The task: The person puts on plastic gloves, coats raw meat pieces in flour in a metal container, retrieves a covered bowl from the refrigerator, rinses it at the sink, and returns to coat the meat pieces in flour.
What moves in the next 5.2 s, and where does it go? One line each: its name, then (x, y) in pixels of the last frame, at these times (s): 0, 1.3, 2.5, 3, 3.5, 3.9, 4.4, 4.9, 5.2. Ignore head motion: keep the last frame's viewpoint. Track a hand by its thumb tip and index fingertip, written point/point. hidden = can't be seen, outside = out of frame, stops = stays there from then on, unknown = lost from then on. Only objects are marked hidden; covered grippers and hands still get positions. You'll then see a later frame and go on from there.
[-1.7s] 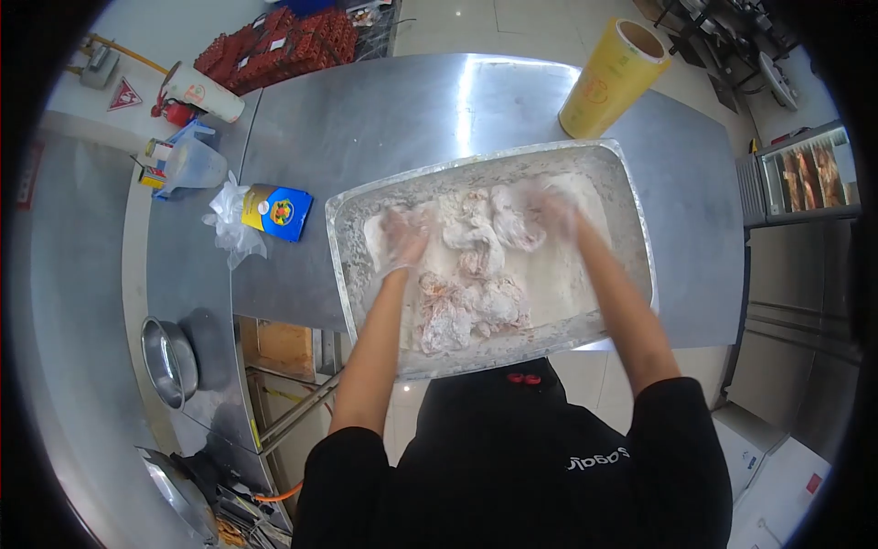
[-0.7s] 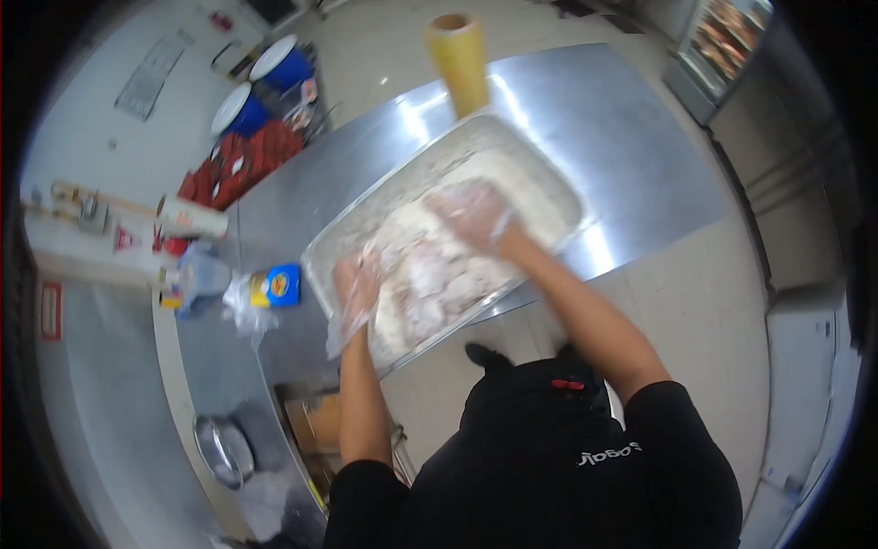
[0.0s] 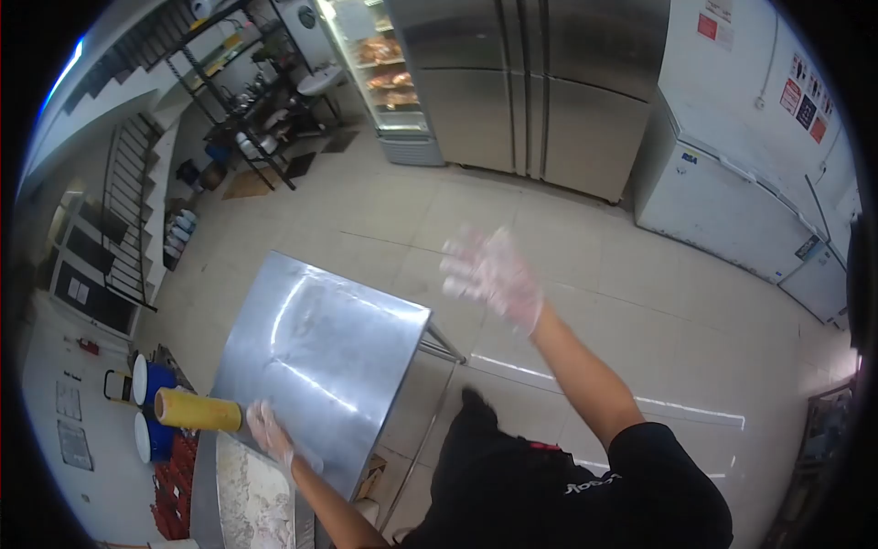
round metal bowl of cloudy liquid: hidden hidden hidden (508, 31) (508, 31) (517, 27) (529, 22) (559, 7) (578, 21)
clear plastic wrap cover: hidden hidden hidden (508, 31) (508, 31) (521, 25) (540, 16) (561, 8) (580, 21)
stainless steel refrigerator door: (604, 41) outside (651, 63) (655, 50) stops
left hand: (262, 405)/(255, 405) (530, 43)/(526, 34) (570, 72)/(592, 85) (571, 66)/(574, 75) (542, 53)/(543, 60) (522, 61)/(523, 67) (524, 57)/(525, 63) (519, 61)/(524, 67) (513, 58)/(518, 63)
right hand: (500, 231)/(460, 236) (632, 129)/(630, 138) (583, 193)/(580, 196) (589, 169)/(589, 172) (556, 44)/(554, 48) (523, 35)/(522, 40) (532, 21)/(531, 24) (576, 19)/(579, 23) (595, 38)/(601, 43)

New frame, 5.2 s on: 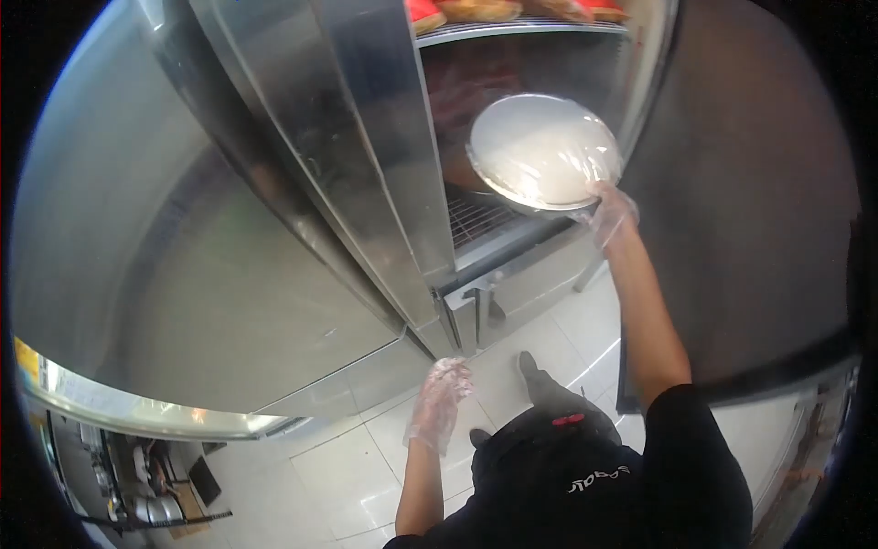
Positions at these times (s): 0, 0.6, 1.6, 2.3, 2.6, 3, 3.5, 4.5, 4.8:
round metal bowl of cloudy liquid: (543, 154) (545, 346) outside hidden outside outside outside outside outside
clear plastic wrap cover: (543, 150) (541, 343) outside hidden hidden outside outside outside outside
left hand: (451, 372)/(458, 361) (451, 478)/(449, 461) outside outside unknown
right hand: (585, 182)/(584, 178) (600, 345)/(591, 337) outside outside outside outside outside outside outside

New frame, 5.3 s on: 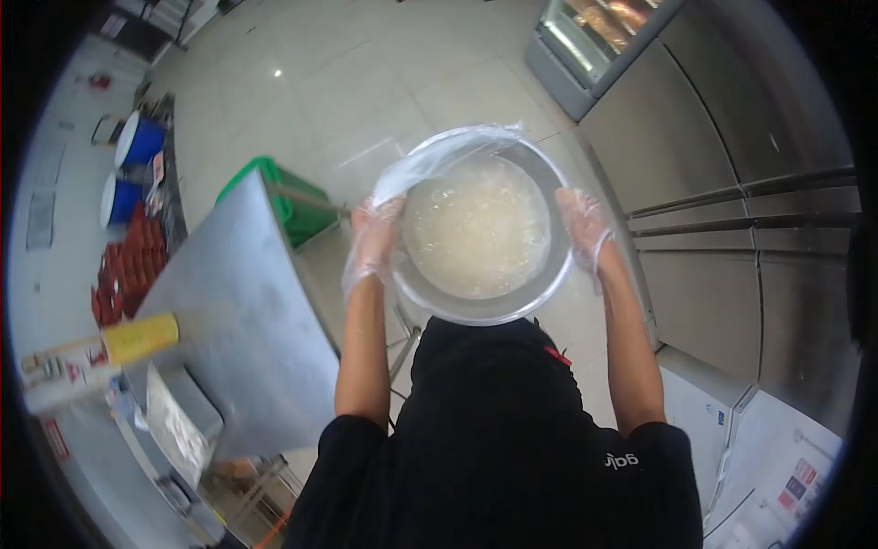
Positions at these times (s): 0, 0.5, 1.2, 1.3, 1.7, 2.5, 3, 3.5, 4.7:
round metal bowl of cloudy liquid: (479, 226) (536, 4) outside outside outside outside stops
clear plastic wrap cover: (436, 155) outside outside outside outside outside stops
left hand: (397, 193)/(393, 191) outside outside outside outside outside outside outside outside
right hand: (556, 196)/(561, 195) outside/(582, 9) outside outside outside outside stops

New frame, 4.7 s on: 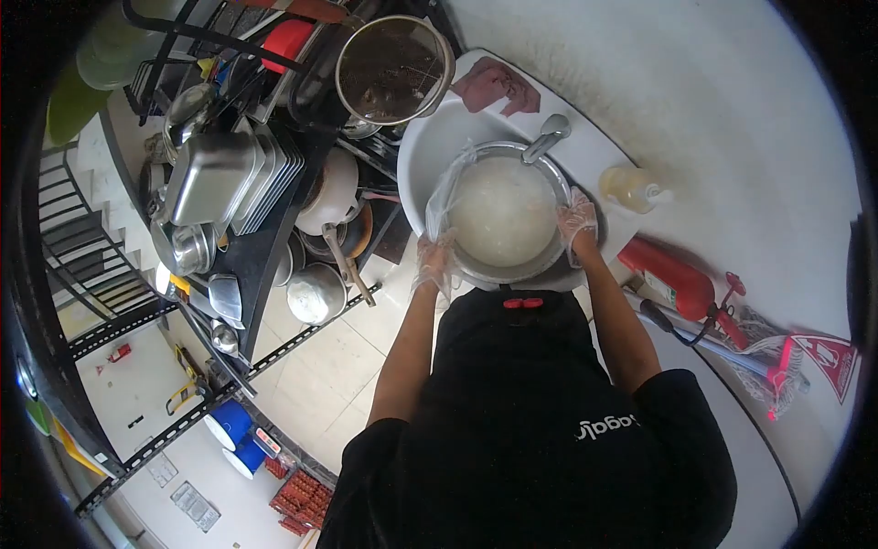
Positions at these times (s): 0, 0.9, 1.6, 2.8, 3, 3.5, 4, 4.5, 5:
round metal bowl of cloudy liquid: (503, 213) (504, 213) (507, 211) (504, 211) (504, 211) (505, 209) (494, 247) (434, 414) (423, 502)
clear plastic wrap cover: (446, 189) (446, 189) (447, 187) (448, 185) (448, 185) (447, 183) (432, 209) (369, 401) (406, 508)
left hand: (451, 231)/(440, 227) (452, 235)/(441, 226) (460, 240)/(456, 246) (460, 240)/(454, 242) (461, 243)/(456, 243) (456, 238)/(453, 240) (438, 270)/(433, 265) (407, 446)/(402, 434) (433, 523)/(433, 519)
right hand: (556, 204)/(570, 191) (559, 206)/(563, 198) (558, 201)/(576, 184) (556, 162)/(556, 126) (562, 164)/(557, 127) (564, 214)/(575, 195) (560, 261)/(564, 251) (488, 403)/(485, 393) (429, 504)/(421, 498)

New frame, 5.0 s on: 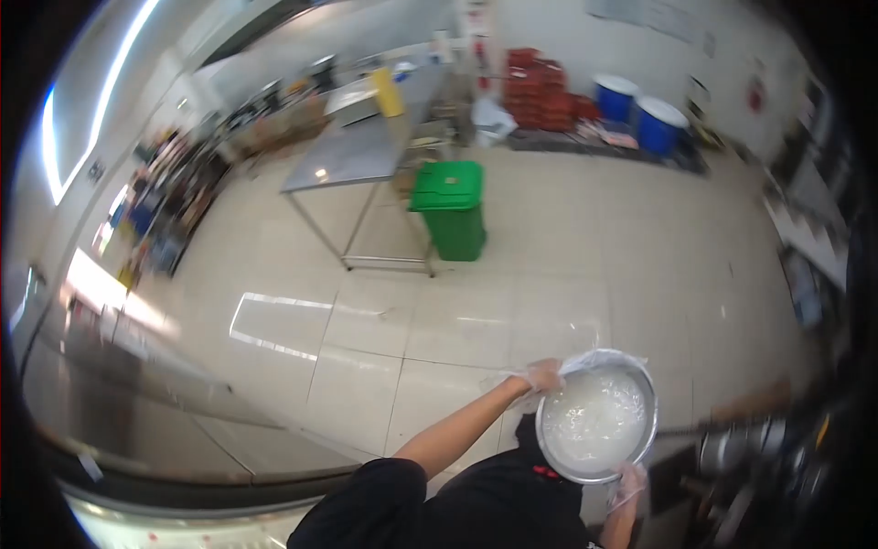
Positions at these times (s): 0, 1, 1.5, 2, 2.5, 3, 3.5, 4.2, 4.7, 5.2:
round metal bowl of cloudy liquid: (597, 417) (348, 167) (345, 147) (351, 137) (340, 128) (342, 121) stops
clear plastic wrap cover: (593, 361) (339, 159) (346, 141) (365, 124) (357, 118) stops
large flour-coated chicken piece: hidden hidden hidden hidden hidden (350, 83) (367, 98) (382, 103) (382, 103) hidden
left hand: (558, 385)/(555, 380) (227, 284)/(230, 289) (225, 297)/(229, 303) (266, 158)/(270, 156) (327, 106)/(333, 101) (332, 98)/(334, 96) (358, 93)/(373, 94) (378, 92)/(385, 92) (359, 93)/(371, 99) (370, 90)/(384, 89)
right hand: (617, 469)/(623, 460) (346, 172)/(350, 171) (330, 154)/(337, 155) (326, 142)/(333, 145) (320, 128)/(325, 133) (331, 105)/(335, 107) (354, 98)/(368, 95) (352, 113)/(359, 113) (353, 103)/(361, 107) (364, 101)/(372, 101)

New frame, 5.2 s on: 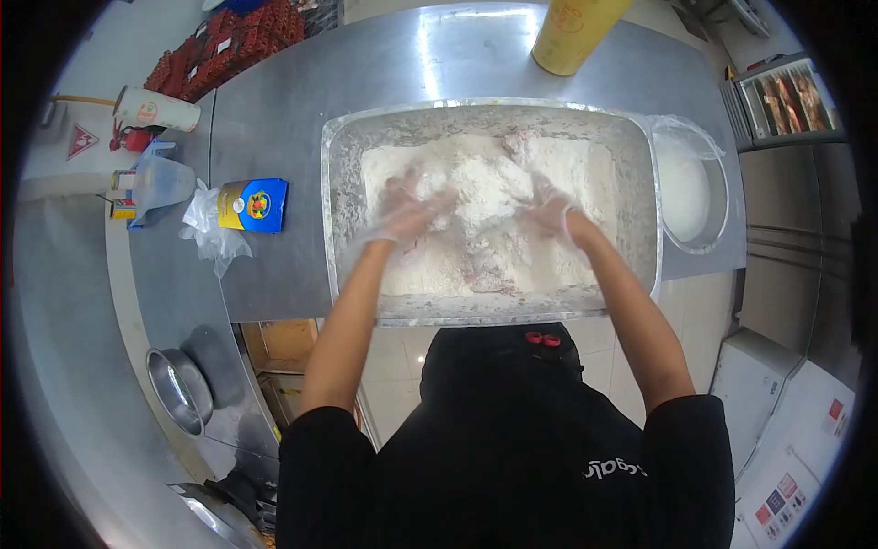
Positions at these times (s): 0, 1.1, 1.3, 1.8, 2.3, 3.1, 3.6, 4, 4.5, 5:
flour-coated chicken piece: hidden hidden hidden hidden (514, 215) (497, 218) (624, 165) (604, 164) stops
flour-coated chicken piece: hidden hidden hidden hidden (436, 234) (430, 205) (416, 201) (521, 189) (618, 182) (618, 182)
large flour-coated chicken piece: hidden (484, 240) (480, 238) (479, 220) (460, 187) (469, 185) (469, 185) (468, 188) (468, 190) (496, 195)
flour-coated chicken piece: hidden hidden hidden (498, 236) (431, 152) (452, 148) stops
small flour-coated chicken piece: (484, 272) (484, 272) (484, 272) (482, 277) (484, 238) (510, 267) (510, 267) (510, 267) (510, 267) hidden
left hand: (449, 197)/(408, 164) (474, 264)/(434, 205) (460, 260)/(437, 200) (473, 285)/(444, 240) (440, 226)/(426, 203) (445, 215)/(425, 189) (419, 206)/(412, 173) (514, 179)/(506, 148) (474, 212)/(461, 185) (495, 214)/(486, 184)
right hand: (515, 204)/(528, 158) (508, 279)/(506, 267) (488, 264)/(491, 241) (501, 292)/(510, 276) (527, 239)/(531, 223) (501, 236)/(512, 213) (616, 184)/(613, 157) (546, 193)/(541, 159) (528, 206)/(532, 181) (509, 222)/(509, 178)

